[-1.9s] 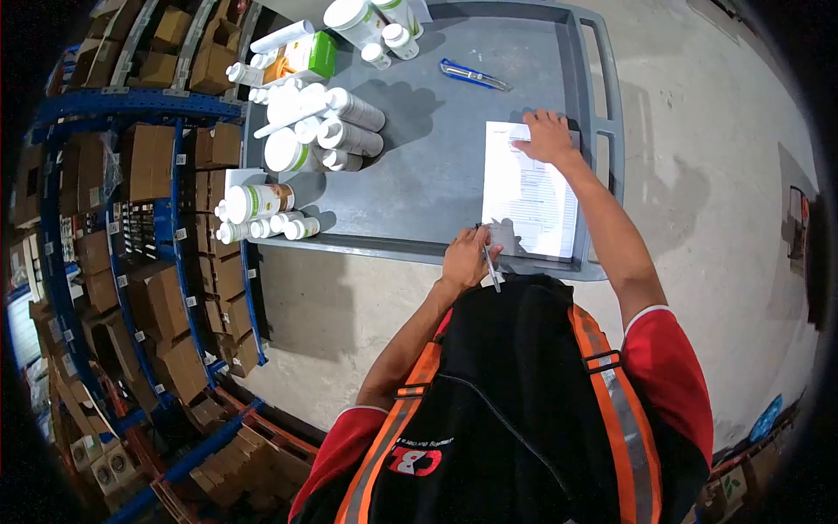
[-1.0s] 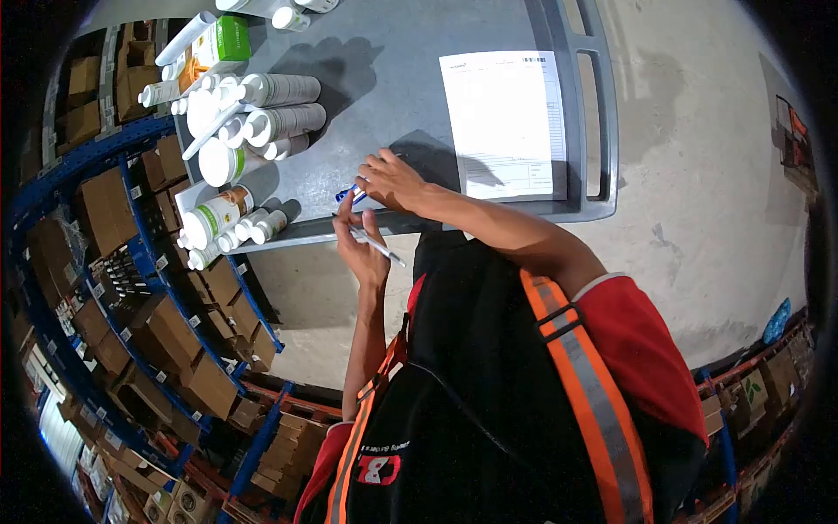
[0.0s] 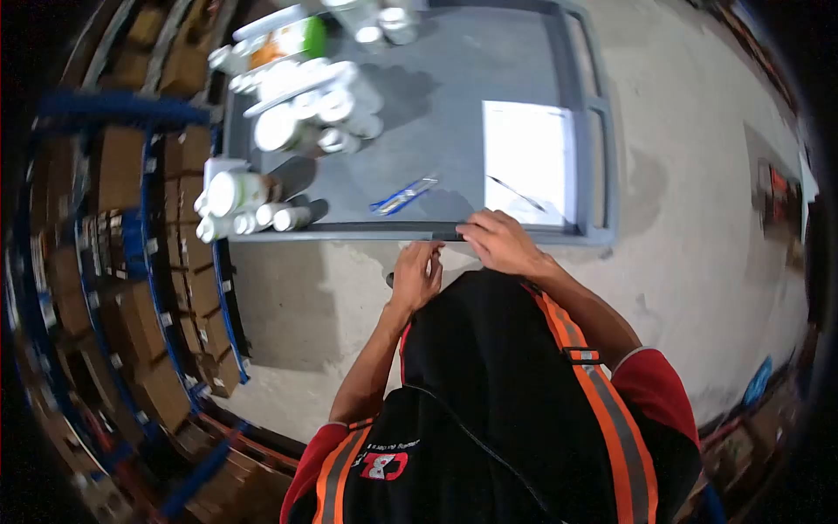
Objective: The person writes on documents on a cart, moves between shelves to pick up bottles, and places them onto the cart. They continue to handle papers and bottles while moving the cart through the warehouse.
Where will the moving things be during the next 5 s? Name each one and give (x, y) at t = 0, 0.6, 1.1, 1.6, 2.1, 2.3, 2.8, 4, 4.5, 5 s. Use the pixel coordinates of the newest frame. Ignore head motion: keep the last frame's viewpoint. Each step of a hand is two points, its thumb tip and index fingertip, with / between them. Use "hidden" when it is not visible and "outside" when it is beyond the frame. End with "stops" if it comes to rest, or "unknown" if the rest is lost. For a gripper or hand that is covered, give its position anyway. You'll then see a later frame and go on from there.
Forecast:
white canister with colored label: hidden (118, 300) (118, 300) (116, 302) (114, 304) (113, 304) (106, 259) (500, 0) hidden hidden
large white canister: hidden hidden hidden (53, 183) (55, 177) hidden (100, 284) (555, 18) hidden hidden
left hand: (437, 260)/(441, 244) (256, 334)/(251, 328) (171, 307)/(166, 303) (109, 310)/(103, 312) (120, 295)/(112, 296) (111, 290)/(102, 292) (105, 278)/(88, 271) (508, 13)/outside (502, 30)/outside (415, 213)/(393, 191)
right hand: (471, 240)/(464, 232) (208, 318)/(203, 317) (75, 234)/(70, 234) (55, 193)/(50, 194) (49, 186)/(42, 186) unknown

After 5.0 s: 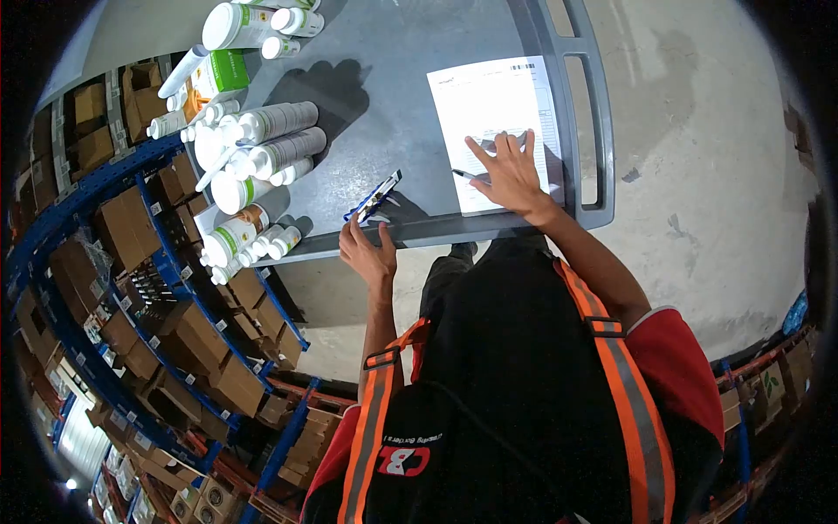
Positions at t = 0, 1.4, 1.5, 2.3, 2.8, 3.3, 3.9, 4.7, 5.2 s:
small white bottle: hidden hidden hidden (75, 377) (79, 390) (182, 340) (333, 203) hidden hidden
left hand: (382, 224)/(353, 211) (263, 339)/(259, 342) (259, 338)/(258, 341) (220, 326)/(223, 328) (211, 323)/(212, 323) (204, 334)/(189, 317) (315, 317)/(310, 307) (427, 310)/(427, 294) (453, 322)/(452, 306)
right hand: (476, 181)/(468, 139) (161, 350)/(157, 352) (133, 359)/(131, 360) (79, 380)/(77, 378) (81, 390)/(75, 391) (190, 339)/(185, 331) (359, 170)/(362, 132) (481, 170)/(463, 144) (484, 173)/(465, 145)

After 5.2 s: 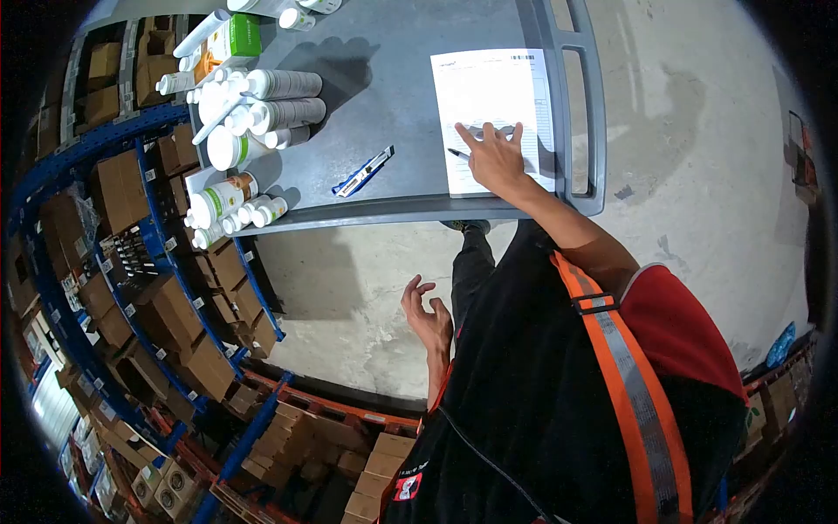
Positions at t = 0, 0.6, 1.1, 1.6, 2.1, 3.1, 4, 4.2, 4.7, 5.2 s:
white pill bottle: hidden hidden hidden hidden (248, 346) (237, 383) (356, 173) outside hidden hidden
left hand: (431, 303)/(432, 287) (356, 323)/(353, 315) (288, 357)/(283, 355) (267, 377)/(272, 375) (257, 362)/(260, 360) (243, 378)/(233, 375) (370, 200)/(339, 153) outside (450, 19)/(430, 0) (404, 229)/(387, 207)
right hand: (476, 155)/(460, 126) (470, 158)/(464, 134) (259, 315)/(261, 314) (225, 366)/(225, 361) (253, 347)/(251, 341) (236, 391)/(231, 387) (410, 358)/(421, 359) (462, 291)/(468, 293) (492, 162)/(499, 143) (474, 157)/(466, 123)

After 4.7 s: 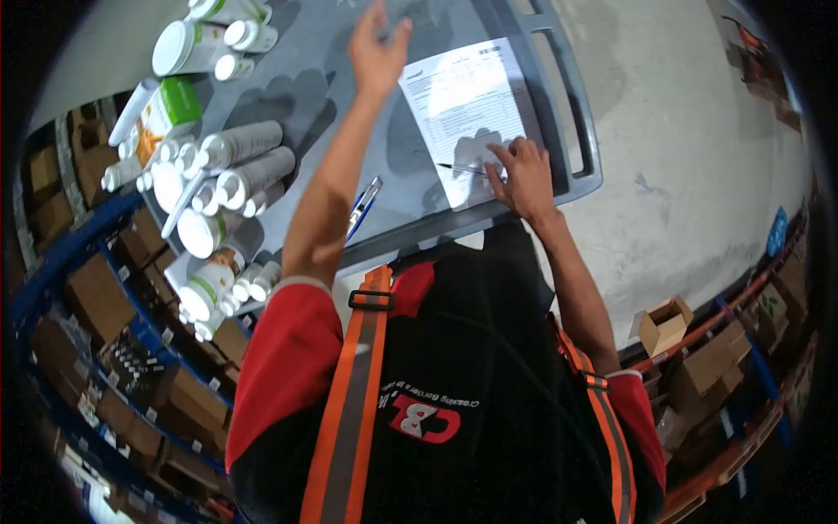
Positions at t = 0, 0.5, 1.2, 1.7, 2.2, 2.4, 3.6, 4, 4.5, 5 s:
left hand: (414, 26)/(384, 10) (421, 259)/(397, 243) (426, 247)/(398, 236) stops
right hand: (491, 167)/(492, 145) (468, 164)/(451, 133) (471, 171)/(451, 135) (470, 173)/(450, 138) (471, 172)/(446, 138) (470, 175)/(447, 138) (468, 175)/(440, 140) stops

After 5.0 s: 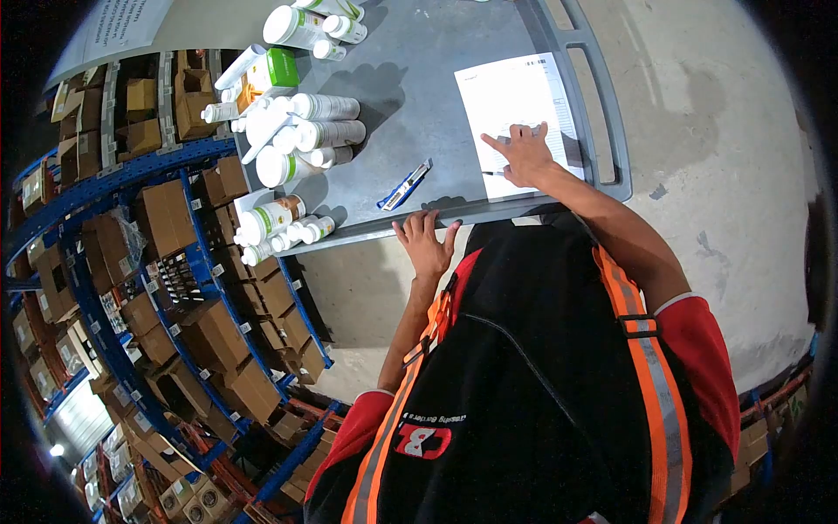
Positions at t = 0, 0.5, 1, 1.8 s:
right hand: (507, 173)/(484, 136) (507, 173)/(485, 136) (508, 169)/(488, 136) (515, 168)/(512, 132)

